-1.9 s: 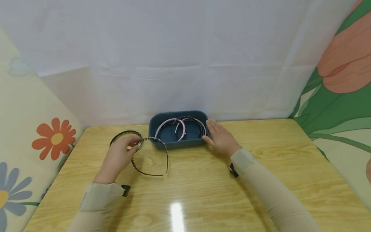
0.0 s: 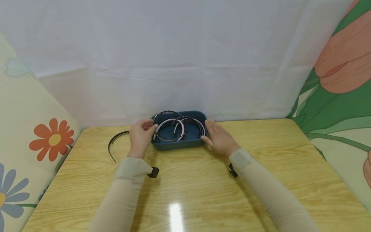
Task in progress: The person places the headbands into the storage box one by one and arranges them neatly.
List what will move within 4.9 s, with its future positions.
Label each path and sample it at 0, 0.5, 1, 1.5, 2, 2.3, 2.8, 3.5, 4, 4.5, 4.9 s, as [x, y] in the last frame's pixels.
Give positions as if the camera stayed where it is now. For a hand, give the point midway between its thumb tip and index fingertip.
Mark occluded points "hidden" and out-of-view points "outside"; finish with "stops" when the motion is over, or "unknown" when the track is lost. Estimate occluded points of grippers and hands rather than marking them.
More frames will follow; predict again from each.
left hand: [144, 123] [145, 125] [145, 125] [145, 125] [133, 129] [117, 132] [101, 141] [102, 153] stops

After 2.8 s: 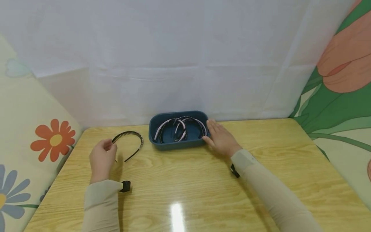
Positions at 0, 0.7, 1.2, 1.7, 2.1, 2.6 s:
left hand: [102, 141] [103, 153] [102, 156] [101, 156] [101, 155] [102, 153]

